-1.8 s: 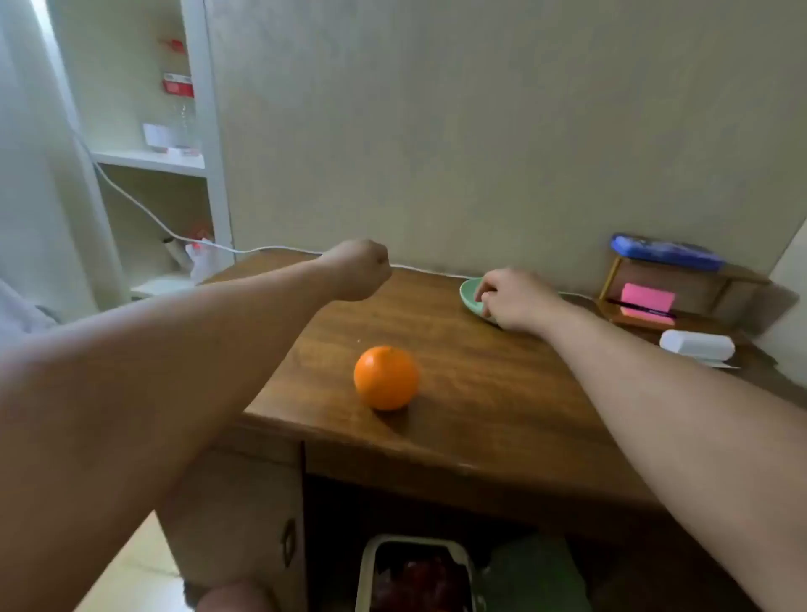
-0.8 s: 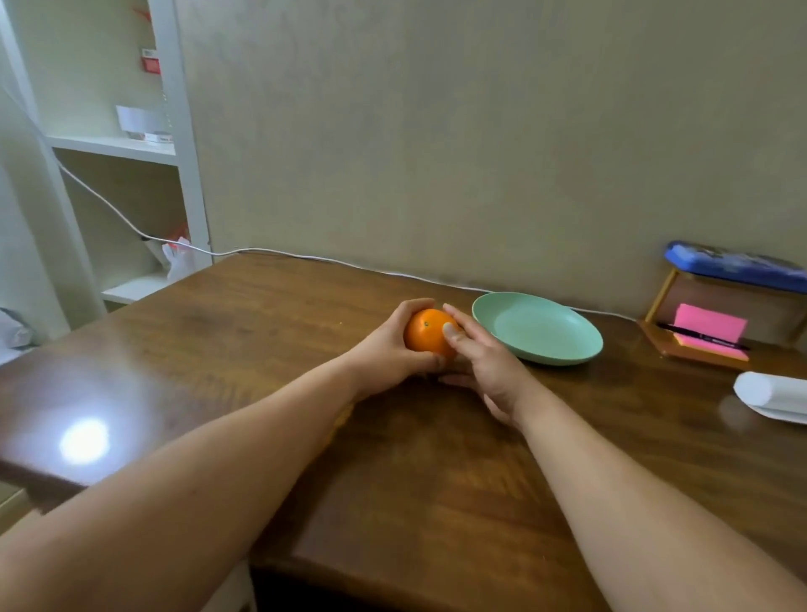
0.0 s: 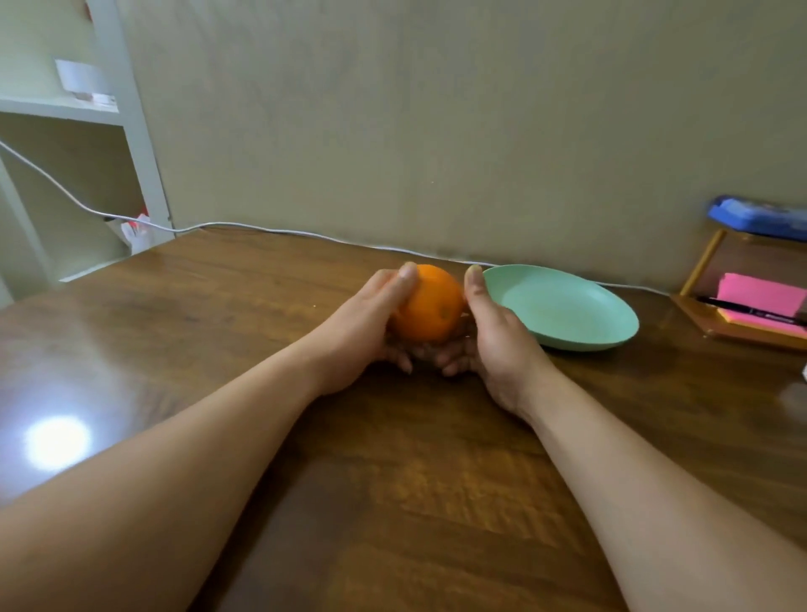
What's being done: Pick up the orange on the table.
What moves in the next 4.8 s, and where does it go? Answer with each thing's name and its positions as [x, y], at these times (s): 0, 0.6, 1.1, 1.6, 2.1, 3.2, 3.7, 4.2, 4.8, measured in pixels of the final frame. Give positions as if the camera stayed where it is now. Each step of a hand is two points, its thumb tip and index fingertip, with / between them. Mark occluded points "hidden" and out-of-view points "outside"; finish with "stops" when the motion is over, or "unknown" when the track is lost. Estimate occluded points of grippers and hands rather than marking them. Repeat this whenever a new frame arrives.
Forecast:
orange: [426, 304] [420, 301] [435, 298] [432, 314] [426, 318] [426, 314] [416, 319] [413, 320] [440, 302]
left hand: [414, 267]/[419, 285] [422, 275]/[422, 269] [417, 280]/[431, 279] [425, 304]/[430, 280] [419, 308]/[428, 283] [413, 302]/[431, 279] [407, 317]/[421, 287] [397, 320]/[420, 285] [419, 301]/[421, 318]
right hand: [467, 267]/[434, 311] [453, 280]/[440, 282] [417, 333]/[447, 256] [408, 348]/[430, 267] [401, 352]/[421, 268] [398, 345]/[425, 264] [393, 355]/[410, 271] [394, 358]/[405, 275] [416, 335]/[437, 255]

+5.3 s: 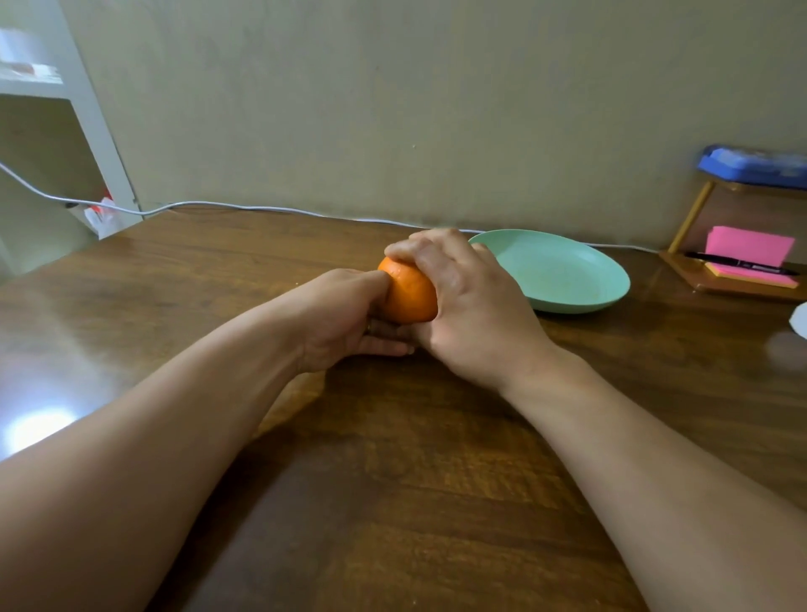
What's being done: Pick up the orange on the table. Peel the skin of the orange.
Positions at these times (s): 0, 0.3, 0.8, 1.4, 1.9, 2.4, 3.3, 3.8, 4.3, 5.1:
orange: [406, 289] [427, 275] [426, 276] [407, 289] [411, 283] [415, 279] [393, 258] [389, 285] [391, 297] [389, 299]
left hand: [394, 288]/[409, 299] [406, 269]/[411, 303] [407, 278]/[409, 299] [389, 297]/[399, 303] [389, 292]/[391, 293] [387, 280]/[388, 286] [395, 228]/[396, 233] [422, 255]/[400, 253] [436, 281]/[407, 275] [428, 268]/[405, 269]
right hand: [399, 326]/[391, 250] [397, 311]/[421, 228] [398, 319]/[420, 231] [388, 334]/[388, 248] [383, 330]/[397, 241] [381, 323]/[407, 235] [401, 274]/[430, 260] [426, 276]/[423, 269] [417, 296]/[426, 299] [427, 299]/[432, 304]

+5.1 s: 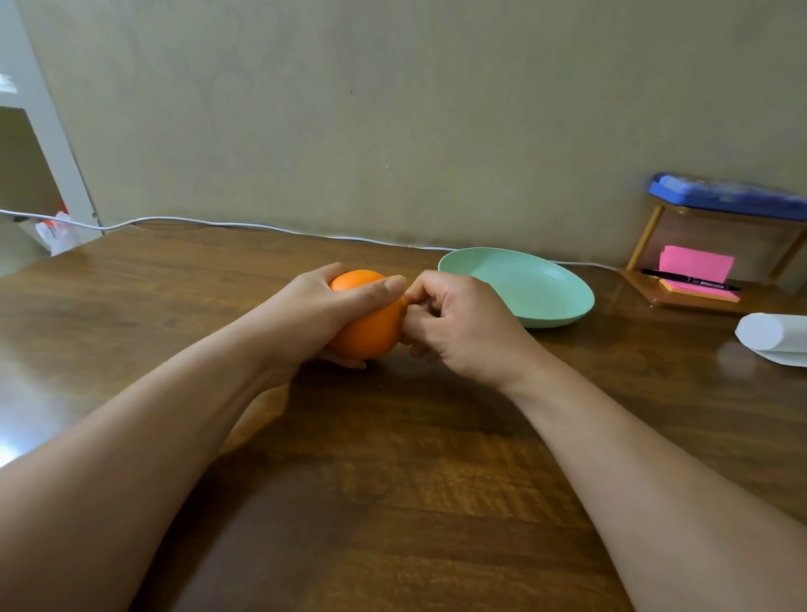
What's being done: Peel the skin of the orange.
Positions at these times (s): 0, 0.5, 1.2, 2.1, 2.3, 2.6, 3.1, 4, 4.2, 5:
orange: [366, 315] [364, 311] [374, 307] [372, 308] [370, 309] [374, 310] [366, 305] [283, 320] [284, 317] [274, 303]
oval bright orange peel piece: hidden hidden hidden hidden hidden hidden hidden [331, 299] [329, 290] [330, 401]
left hand: [405, 284]/[382, 285] [396, 276]/[379, 283] [419, 277]/[385, 279] [418, 293]/[374, 270] [415, 291]/[374, 271] [420, 298]/[378, 272] [408, 287]/[377, 269] [276, 270]/[316, 296] [263, 266]/[322, 305] [257, 246]/[287, 272]
right hand: [404, 315]/[409, 320] [405, 303]/[403, 309] [426, 301]/[414, 305] [409, 306]/[420, 325] [407, 311]/[421, 329] [407, 314]/[416, 336] [397, 307]/[420, 339] [344, 303]/[337, 329] [347, 299]/[337, 321] [324, 354]/[332, 378]

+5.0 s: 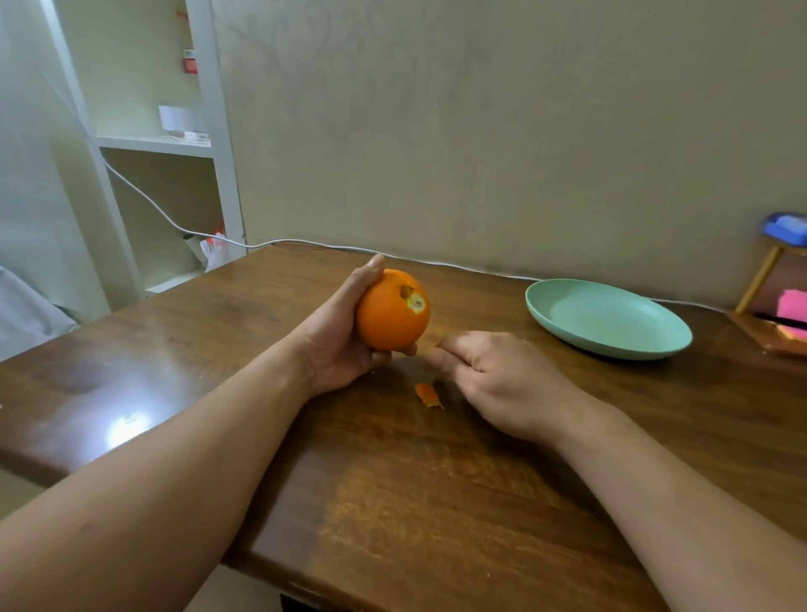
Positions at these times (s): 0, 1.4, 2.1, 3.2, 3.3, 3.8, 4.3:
orange: [392, 310] [411, 332] [418, 341] [418, 339] [418, 336] [426, 342] [419, 336]
left hand: [389, 265]/[401, 287] [423, 282]/[422, 317] [434, 288]/[436, 310] [427, 285]/[431, 309] [426, 282]/[429, 310] [441, 288]/[439, 308] [428, 283]/[431, 315]
right hand: [431, 354]/[434, 376] [444, 324]/[442, 317] [444, 336]/[442, 330] [458, 320]/[439, 321] [463, 309]/[442, 322] [452, 336]/[444, 334] [455, 322]/[441, 319]

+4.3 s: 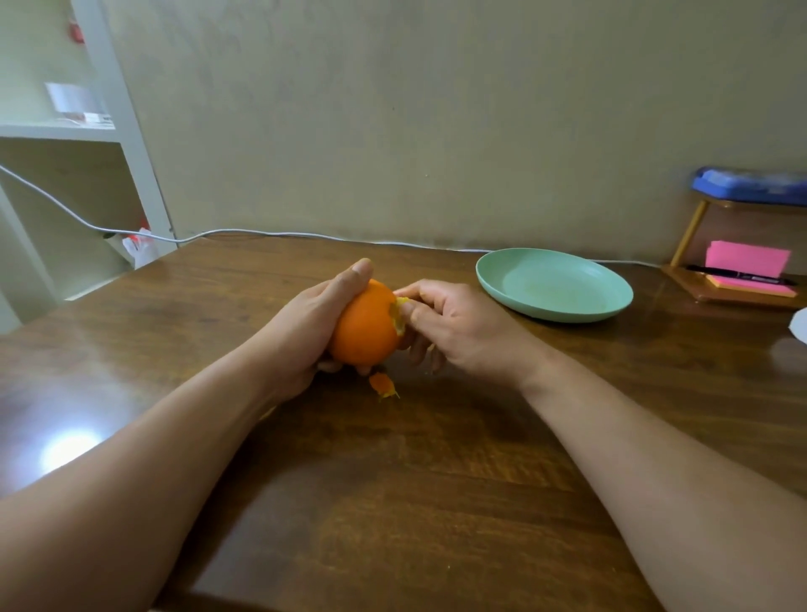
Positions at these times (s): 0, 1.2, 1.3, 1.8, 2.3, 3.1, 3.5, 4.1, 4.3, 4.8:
orange: [366, 323] [370, 325] [370, 326] [366, 321] [362, 309] [341, 294] [360, 304] [363, 316] stops
oblong pale orange peel piece: hidden hidden hidden hidden [407, 299] [410, 315] [367, 360] stops
left hand: [368, 266]/[378, 299] [388, 278]/[381, 291] [388, 284]/[382, 291] [384, 274]/[379, 285] [360, 266]/[373, 271] [331, 250]/[346, 264] [361, 265]/[365, 273] [380, 276]/[371, 283] [379, 273]/[369, 280] [380, 274]/[370, 287]
right hand: [401, 305]/[387, 303] [400, 312]/[400, 313] [399, 314]/[401, 316] [405, 309]/[401, 308] [416, 300]/[405, 305] [413, 304]/[395, 308] [389, 299]/[396, 294] [392, 306]/[413, 318] stops

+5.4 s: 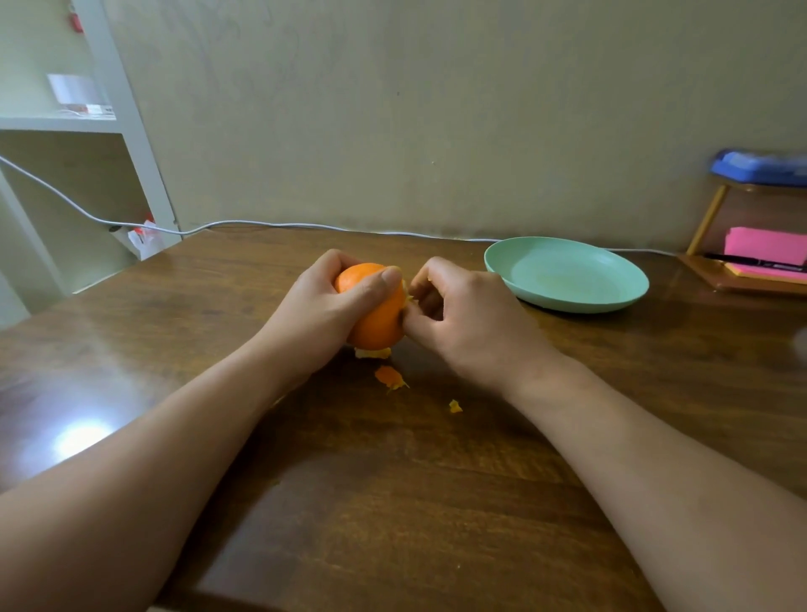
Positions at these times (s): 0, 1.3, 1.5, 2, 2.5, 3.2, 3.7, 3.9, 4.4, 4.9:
orange: [371, 307] [373, 294] [369, 292] [365, 300] [368, 308] [365, 308] [366, 307] [364, 305] [342, 284] [352, 270]
small orange peel scrap: hidden hidden [411, 295] [418, 342] [418, 342] [418, 342] hidden hidden hidden hidden
rounded pale orange peel piece: hidden hidden hidden hidden hidden [400, 300] [402, 298] [398, 295] [389, 310] [368, 346]
left hand: [391, 268]/[375, 271] [378, 252]/[371, 259] [369, 247]/[369, 257] [369, 268]/[370, 269] [377, 277]/[377, 272] [376, 273]/[371, 266] [370, 270]/[369, 271] [362, 263]/[371, 277] [323, 234]/[346, 250] [332, 235]/[346, 244]
right hand: [399, 304]/[413, 301] [422, 292]/[421, 295] [415, 296]/[408, 302] [396, 294]/[402, 293] [400, 305]/[408, 312] [400, 310]/[398, 303] [402, 304]/[403, 317] [404, 302]/[403, 311] [401, 307]/[391, 329] [375, 285]/[385, 271]

